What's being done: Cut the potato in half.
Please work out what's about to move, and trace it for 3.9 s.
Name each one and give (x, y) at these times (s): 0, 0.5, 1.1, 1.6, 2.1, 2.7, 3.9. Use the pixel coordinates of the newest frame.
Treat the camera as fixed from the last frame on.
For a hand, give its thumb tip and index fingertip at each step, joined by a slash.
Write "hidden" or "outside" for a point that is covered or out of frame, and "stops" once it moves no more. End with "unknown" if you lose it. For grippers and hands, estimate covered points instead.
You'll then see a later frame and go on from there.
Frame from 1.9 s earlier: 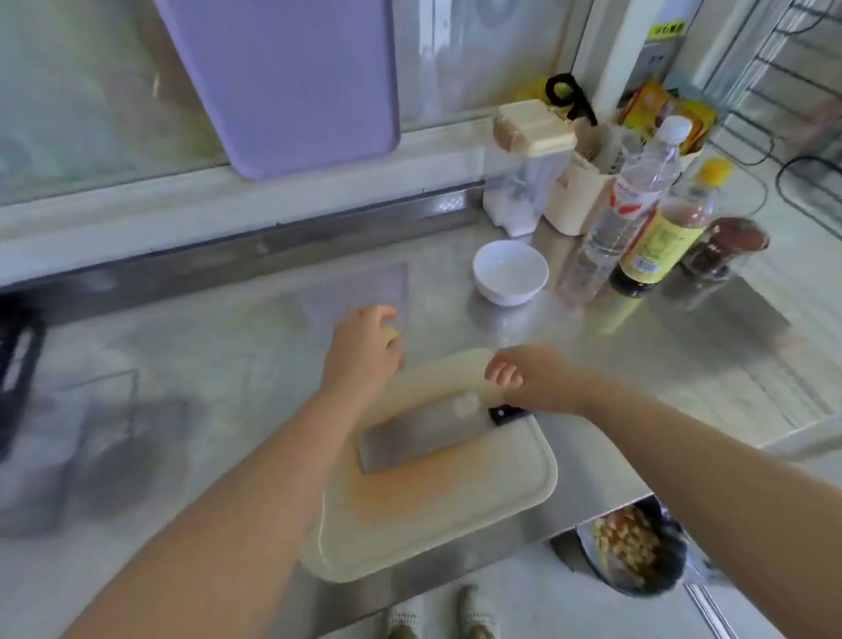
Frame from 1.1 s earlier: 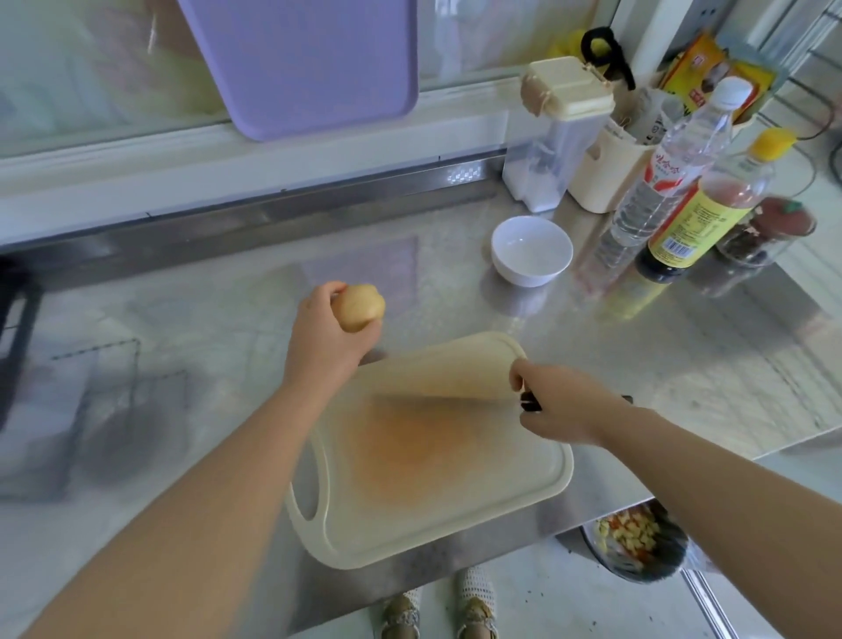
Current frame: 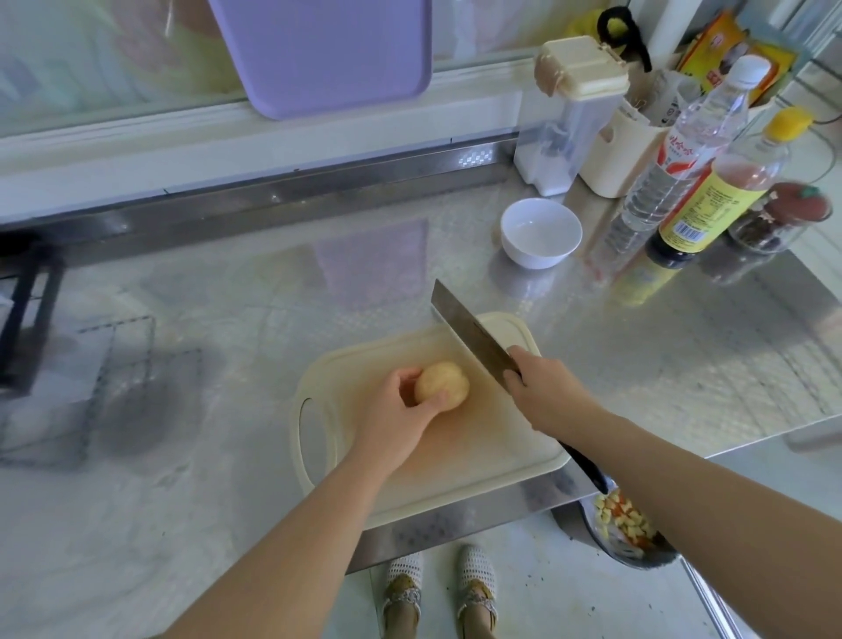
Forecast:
cleaver with black handle: (482, 341) (444, 361) (438, 367) (434, 366) (450, 362) (425, 357) (414, 372)
yellow potato: (441, 386) (440, 388) (445, 389) (450, 386) (415, 381) (424, 390) (424, 392)
left hand: (451, 397)/(428, 374) (449, 394)/(426, 388) (449, 399)/(427, 387) (451, 410)/(429, 383) (426, 402)/(415, 358) (425, 401)/(409, 381) (428, 407)/(413, 388)
right hand: (510, 370)/(511, 379) (494, 406)/(483, 402) (497, 425)/(476, 403) (474, 417)/(473, 419) (479, 398)/(480, 398) (470, 401)/(470, 407) (463, 428)/(454, 419)

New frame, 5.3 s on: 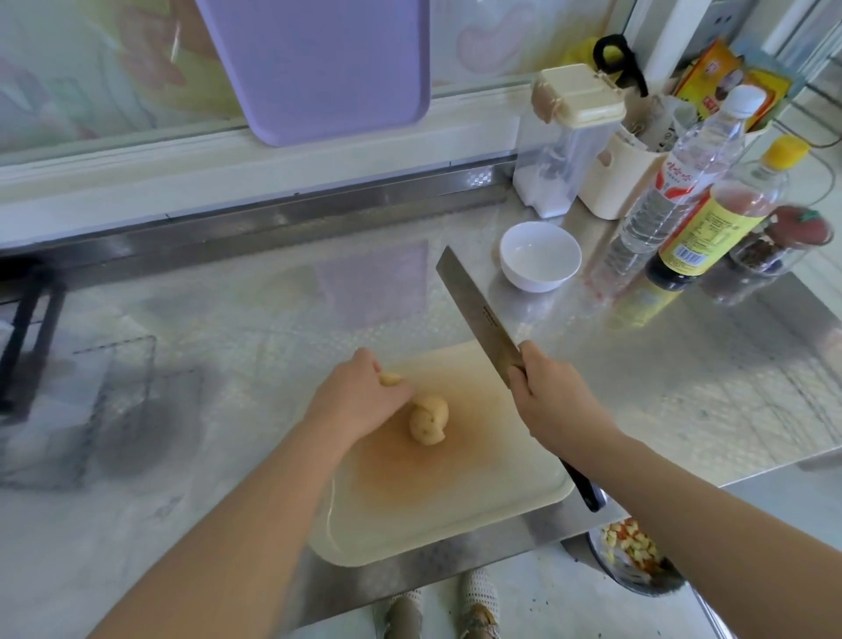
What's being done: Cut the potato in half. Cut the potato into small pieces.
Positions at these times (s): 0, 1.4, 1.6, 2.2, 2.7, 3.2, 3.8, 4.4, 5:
cleaver with black handle: (487, 324) (378, 401) (378, 401) (380, 405) (399, 429) (400, 404) (475, 347) (458, 353) (469, 360)
yellow potato: (392, 378) (371, 431) (368, 429) (372, 424) (365, 434) (365, 434) (433, 415) (405, 407) (439, 397)
left hand: (407, 387)/(380, 379) (382, 431)/(368, 425) (384, 431)/(370, 424) (383, 435)/(367, 421) (387, 396)/(404, 407) (382, 336)/(403, 341) (442, 429)/(436, 392) (417, 421)/(407, 395) (443, 410)/(432, 397)
right hand: (514, 369)/(524, 384) (431, 453)/(415, 430) (431, 455)/(415, 438) (432, 461)/(419, 449) (428, 449)/(412, 435) (419, 426)/(420, 425) (502, 389)/(504, 398) (489, 393)/(492, 403) (500, 407)/(499, 406)

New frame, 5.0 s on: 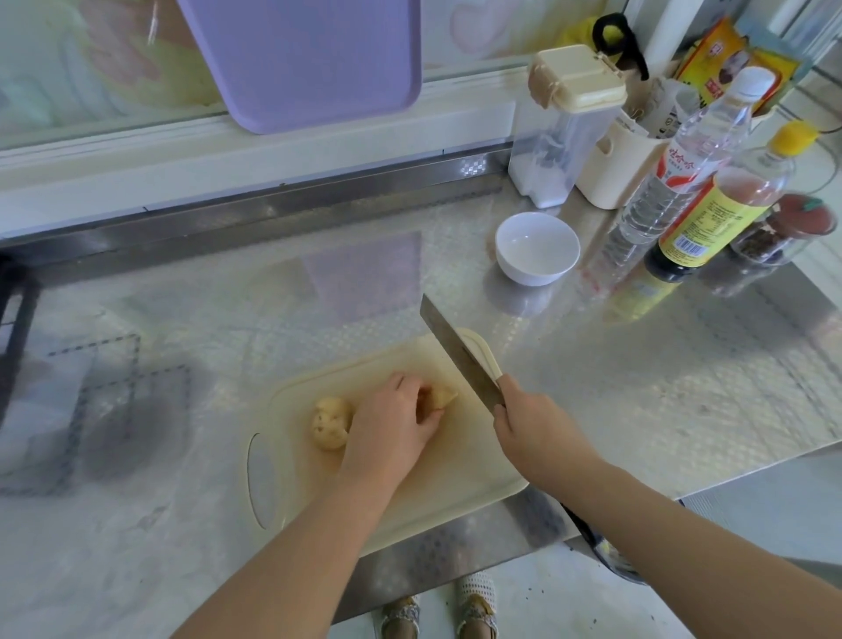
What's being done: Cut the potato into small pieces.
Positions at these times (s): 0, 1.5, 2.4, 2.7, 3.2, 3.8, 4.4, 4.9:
cleaver with black handle: (467, 358) (434, 382) (482, 342) (473, 354) (461, 351) (448, 362) (458, 359) (469, 351)
yellow potato: (437, 398) (391, 397) (444, 386) (447, 378) (447, 379) (445, 375) (443, 380) (448, 386)
left hand: (441, 410)/(430, 396) (398, 405)/(395, 387) (451, 398)/(434, 397) (458, 384)/(438, 366) (451, 388)/(440, 370) (452, 380)/(441, 371) (452, 386)/(440, 370) (444, 395)/(441, 377)
right hand: (500, 407)/(498, 405) (475, 427)/(467, 419) (511, 387)/(516, 399) (503, 396)/(506, 405) (504, 394)/(504, 390) (509, 406)/(498, 399) (497, 403)/(494, 397) (505, 395)/(503, 392)

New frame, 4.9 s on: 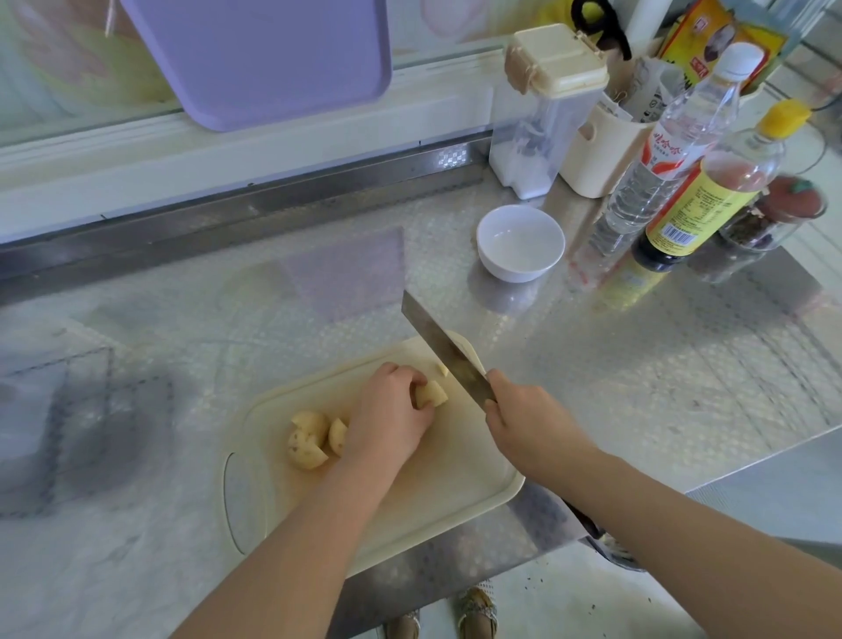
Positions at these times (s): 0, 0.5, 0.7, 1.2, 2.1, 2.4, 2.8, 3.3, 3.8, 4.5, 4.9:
cleaver with black handle: (453, 354) (440, 368) (439, 369) (433, 370) (432, 371) (431, 375) (431, 372) (446, 357) (438, 370) (426, 381) (433, 374)
left hand: (429, 400)/(425, 381) (445, 399)/(424, 396) (446, 400)/(424, 396) (444, 399)/(423, 394) (432, 400)/(426, 391) (435, 397)/(425, 388) (433, 397)/(425, 380) (429, 410)/(429, 387) (435, 406)/(420, 399) (436, 408)/(427, 412) (436, 409)/(430, 412)
right hand: (491, 399)/(490, 395) (490, 427)/(476, 414) (489, 427)/(474, 415) (484, 423)/(472, 417) (480, 417)/(479, 413) (480, 420)/(478, 416) (473, 416)/(475, 413) (480, 403)/(482, 406) (485, 420)/(477, 410) (478, 440)/(465, 430) (469, 419)/(471, 414)

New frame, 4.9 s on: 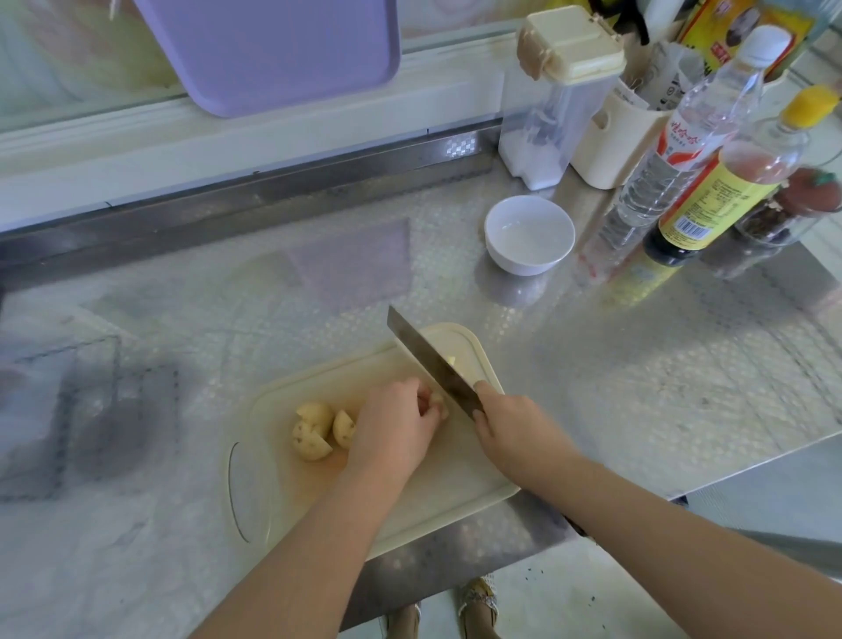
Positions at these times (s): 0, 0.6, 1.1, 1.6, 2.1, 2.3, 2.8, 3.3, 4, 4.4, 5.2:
yellow potato: (435, 402) (428, 394) (427, 386) (429, 386) (427, 388) (425, 392) (428, 390) (428, 392) (428, 390) (422, 407) (429, 394)
left hand: (441, 402)/(434, 405) (432, 400)/(423, 383) (429, 384)/(420, 376) (425, 384)/(416, 380) (426, 384)/(419, 379) (425, 387)/(420, 378) (424, 387)/(415, 377) (424, 385)/(421, 377) (429, 396)/(417, 380) (427, 410)/(412, 394) (431, 397)/(420, 395)

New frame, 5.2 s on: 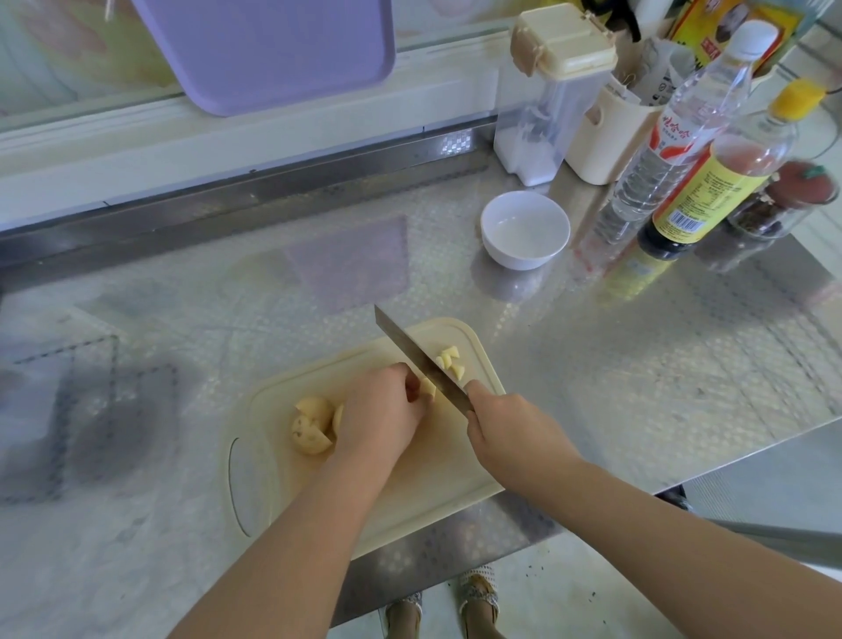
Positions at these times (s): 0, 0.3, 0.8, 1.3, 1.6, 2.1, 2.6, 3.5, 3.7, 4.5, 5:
cleaver with black handle: (428, 365) (426, 369) (446, 358) (444, 361) (438, 358) (425, 356) (428, 356) (445, 353) (444, 360) (446, 344) (444, 345)
yellow potato: (428, 389) (426, 388) (428, 387) (423, 387) (423, 385) (423, 384) (422, 388) (422, 387) (425, 381) (429, 370) (430, 375)
left hand: (430, 392)/(418, 389) (429, 391)/(418, 391) (427, 400)/(423, 386) (430, 393)/(421, 386) (427, 383)/(413, 385) (423, 380)/(421, 393) (423, 384)/(418, 385) (420, 393)/(421, 378) (427, 384)/(425, 369) (424, 366)/(416, 353) (427, 379)/(426, 368)
right hand: (472, 411)/(469, 409) (473, 417)/(468, 412) (478, 403)/(485, 408) (477, 403)/(482, 408) (471, 404)/(472, 405) (458, 408)/(456, 410) (460, 402)/(462, 401) (476, 398)/(482, 402) (478, 402)/(483, 410) (480, 390)/(487, 396) (481, 392)/(483, 396)

